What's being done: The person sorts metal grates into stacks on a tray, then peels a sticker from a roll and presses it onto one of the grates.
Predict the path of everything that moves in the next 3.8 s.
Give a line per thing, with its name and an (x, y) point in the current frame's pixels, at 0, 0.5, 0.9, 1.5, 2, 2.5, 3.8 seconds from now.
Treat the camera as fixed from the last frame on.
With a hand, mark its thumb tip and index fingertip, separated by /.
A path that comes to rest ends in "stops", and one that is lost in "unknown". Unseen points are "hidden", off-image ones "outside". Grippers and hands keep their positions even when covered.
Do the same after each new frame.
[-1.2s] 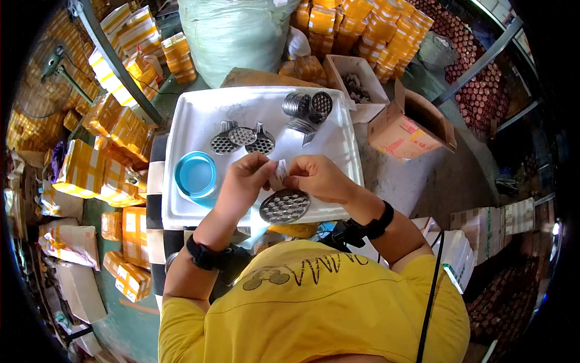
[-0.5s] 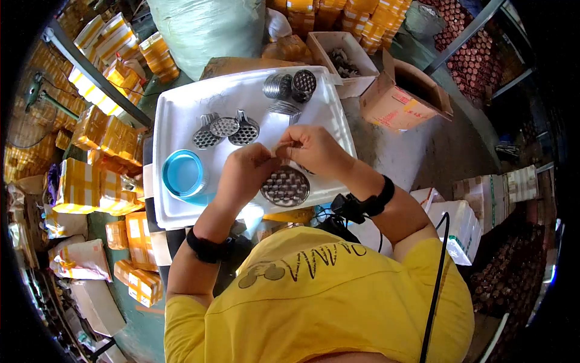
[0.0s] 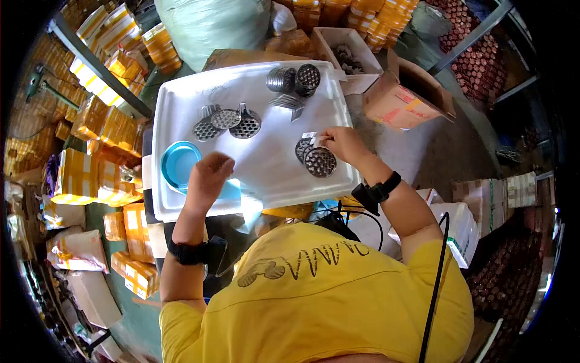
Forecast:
round perforated metal grate: (226, 119) (226, 119) (226, 119) (226, 119) (226, 119) (230, 121) (258, 189)
white rectangular sticker: hidden (247, 192) (243, 199) (232, 188) (314, 148) (343, 161) (273, 158)
blue backing strip of sticker roll: (248, 205) (248, 207) (248, 215) (237, 211) (217, 204) stops
left hand: (231, 162)/(231, 164) (236, 182)/(237, 183) (222, 176)/(233, 179) (216, 171)/(231, 173) (214, 131)/(211, 131) (233, 116)/(229, 103) (253, 173)/(263, 163)
right hand: (325, 141)/(324, 135) (265, 182)/(265, 179) (244, 191)/(241, 181) (246, 185)/(246, 183) (330, 144)/(331, 135) (356, 163)/(354, 155) (284, 157)/(275, 146)

